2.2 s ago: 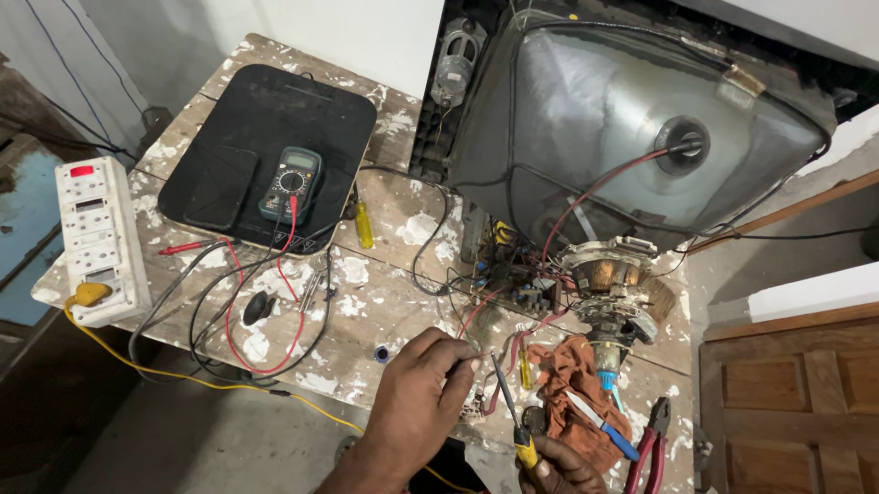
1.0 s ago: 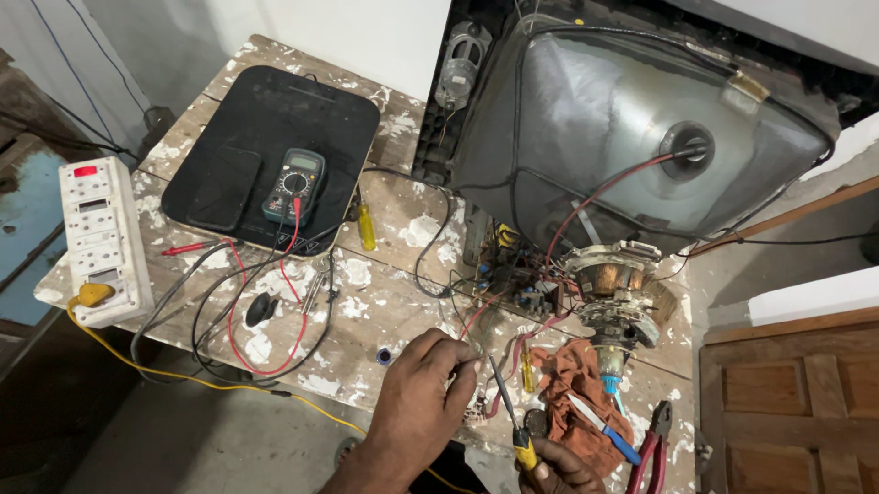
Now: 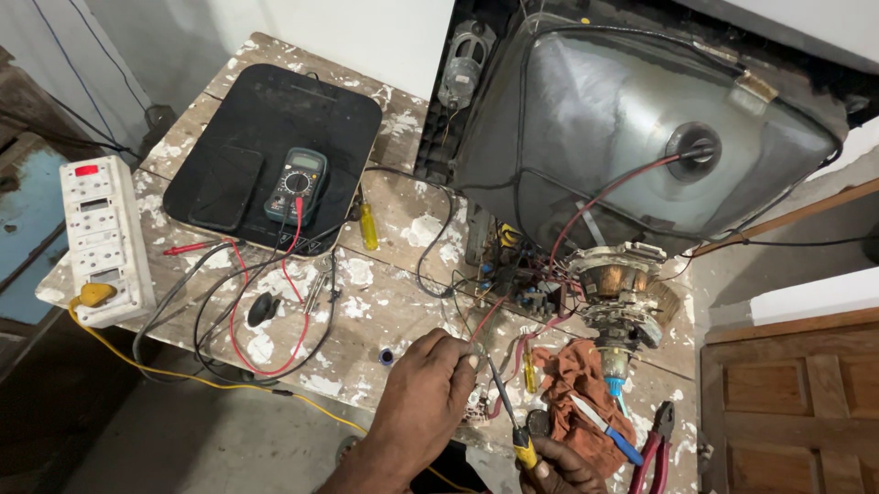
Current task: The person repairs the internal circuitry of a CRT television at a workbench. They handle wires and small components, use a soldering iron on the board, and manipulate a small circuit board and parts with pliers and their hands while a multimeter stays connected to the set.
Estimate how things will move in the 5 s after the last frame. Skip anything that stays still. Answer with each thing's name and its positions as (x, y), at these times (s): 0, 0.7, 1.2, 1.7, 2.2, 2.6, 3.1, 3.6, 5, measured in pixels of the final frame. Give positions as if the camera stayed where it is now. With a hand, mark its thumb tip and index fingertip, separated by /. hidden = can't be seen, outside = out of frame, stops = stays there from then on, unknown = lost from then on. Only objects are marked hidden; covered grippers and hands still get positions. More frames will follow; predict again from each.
yellow-handled soldering iron: (522, 443) (521, 444) (521, 440) (521, 437) (521, 438) (523, 438) (534, 435) (546, 426) (550, 422)
thin red wire: (483, 320) (483, 317) (483, 315) (480, 312) (473, 305) (469, 303) (479, 306) (484, 330) (492, 335)
left hand: (467, 364)/(466, 355) (465, 361)/(464, 350) (465, 358)/(463, 351) (465, 357)/(460, 348) (471, 354)/(459, 344) (470, 354)/(458, 345) (463, 345)/(460, 339) (452, 340)/(457, 340) (461, 352)/(466, 354)
right hand: (540, 464)/(529, 441) (537, 462)/(528, 441) (537, 459)/(528, 439) (537, 459)/(528, 437) (538, 457)/(529, 435) (539, 453)/(530, 434) (542, 441)/(543, 421) (554, 443)/(556, 416) (558, 443)/(567, 420)

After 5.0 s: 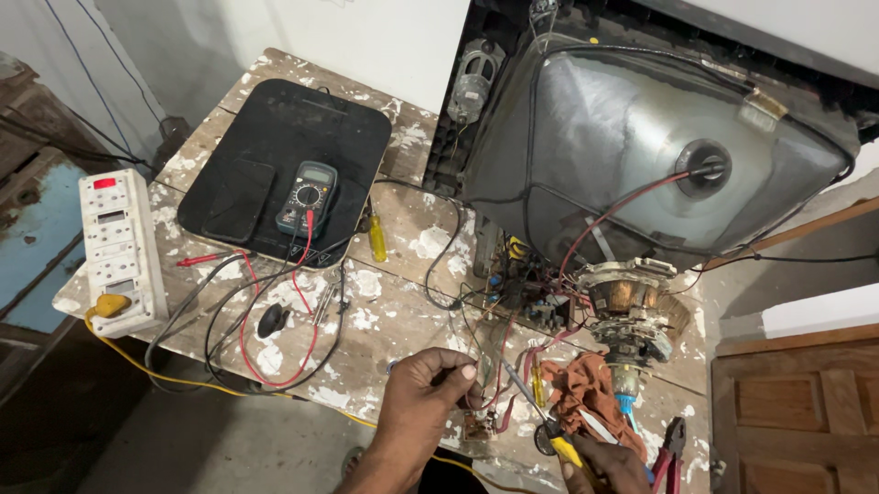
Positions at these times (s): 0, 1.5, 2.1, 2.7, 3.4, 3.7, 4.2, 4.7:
yellow-handled soldering iron: (559, 440) (547, 456) (550, 458) (549, 457) (552, 455) (552, 454) (562, 470) (575, 479)
thin red wire: (501, 354) (506, 352) (508, 354) (507, 353) (506, 350) (499, 333) (483, 335) (488, 342)
left hand: (470, 371)/(475, 374) (478, 380)/(481, 379) (481, 382)/(483, 384) (481, 382)/(484, 382) (485, 382)/(486, 382) (489, 384)/(486, 375) (490, 400)/(488, 394) (490, 401)/(486, 400)
right hand: (568, 462)/(577, 438) (561, 477)/(561, 458) (565, 484)/(564, 464) (563, 481)/(564, 460) (566, 482)/(566, 461) (565, 474)/(568, 456) (579, 493)/(577, 472) outside/(592, 477)

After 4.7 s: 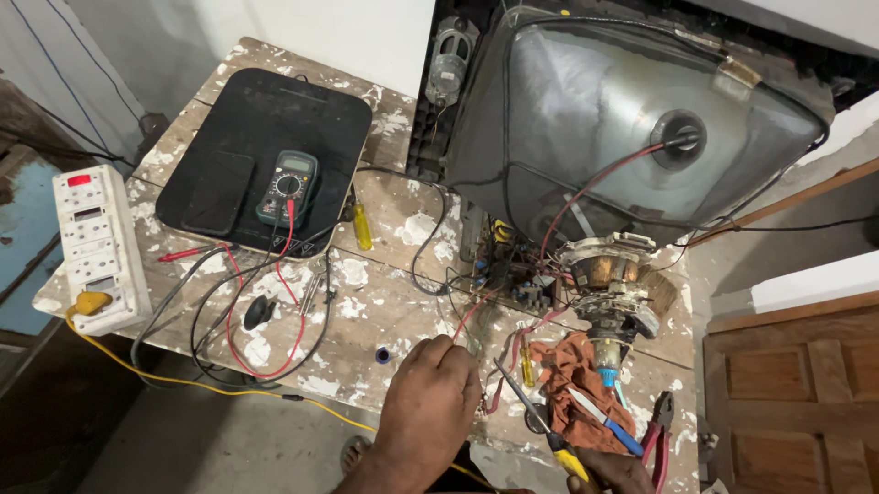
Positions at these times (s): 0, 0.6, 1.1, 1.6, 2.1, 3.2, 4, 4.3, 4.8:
left hand: (469, 373)/(465, 372) (474, 384)/(475, 381) (475, 384)/(472, 383) (471, 382)/(469, 380) (471, 377)/(466, 375) (466, 366)/(457, 365) (463, 369)/(455, 366) (462, 370)/(455, 367) (458, 360)/(455, 351)
right hand: (572, 468)/(578, 447) (586, 476)/(594, 457) (582, 474)/(592, 455) (580, 474)/(590, 455) (581, 473)/(589, 453) (575, 469)/(582, 446) (571, 463)/(578, 443) (574, 464)/(582, 445) (569, 466)/(574, 442)

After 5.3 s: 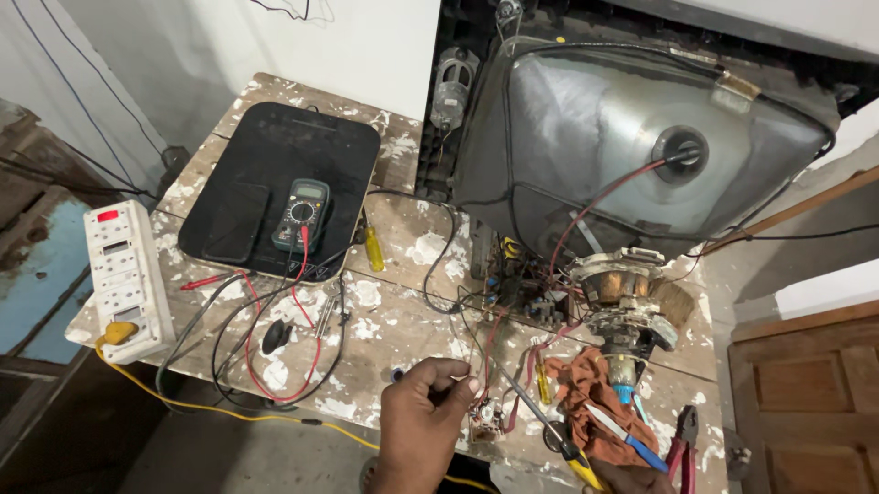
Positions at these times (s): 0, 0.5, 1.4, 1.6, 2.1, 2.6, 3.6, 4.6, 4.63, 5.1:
yellow-handled soldering iron: (575, 458) (577, 458) (582, 459) (584, 457) (568, 460) (503, 469) (419, 390) (451, 379) stops
thin red wire: (490, 339) (490, 345) (494, 347) (495, 347) (490, 362) (461, 342) (510, 357) (510, 357) (510, 357) hidden
left hand: (472, 383)/(468, 374) (483, 401)/(476, 395) (489, 409)/(483, 402) (489, 406)/(482, 401) (457, 387)/(455, 382) (419, 347)/(415, 346) (500, 458)/(492, 437) (498, 467)/(489, 446) (495, 465)/(484, 443) (425, 425)/(405, 396)
right hand: (589, 476)/(591, 452) (598, 484)/(602, 462) outside/(608, 472) (606, 488)/(614, 466) (571, 481)/(575, 456) (509, 493)/(510, 475) (449, 423)/(435, 397) (561, 475)/(556, 460) (566, 476)/(560, 459) unknown

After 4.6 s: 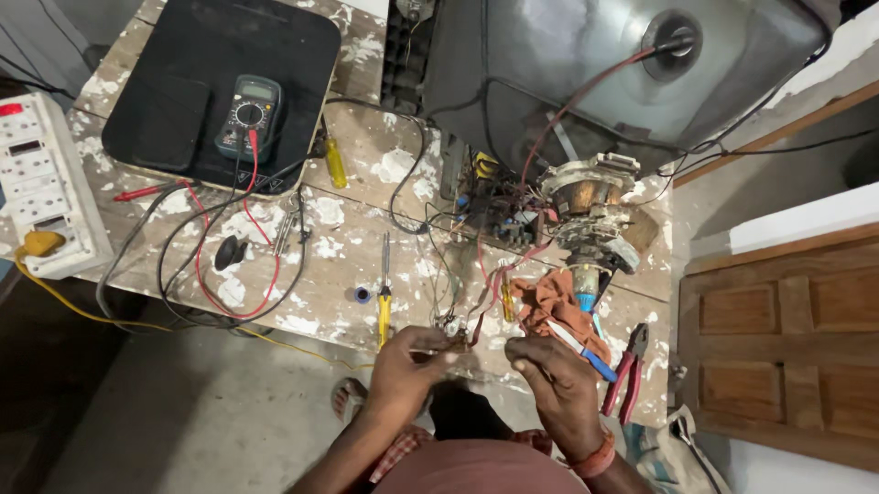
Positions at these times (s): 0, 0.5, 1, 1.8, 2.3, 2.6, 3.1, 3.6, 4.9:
small circuit board with socket: (455, 342) hidden hidden (476, 274) (476, 274) (479, 274) (480, 277) (480, 278) (478, 284)
thin red wire: (481, 257) hidden hidden (496, 243) (504, 243) stops
left hand: (453, 360)/(444, 341) (386, 324)/(366, 297) (449, 308)/(424, 282) (478, 280)/(470, 257) (481, 279)/(475, 254) (486, 277)/(479, 256) (489, 281)/(483, 260) (489, 282)/(484, 260) (496, 284)/(479, 264)

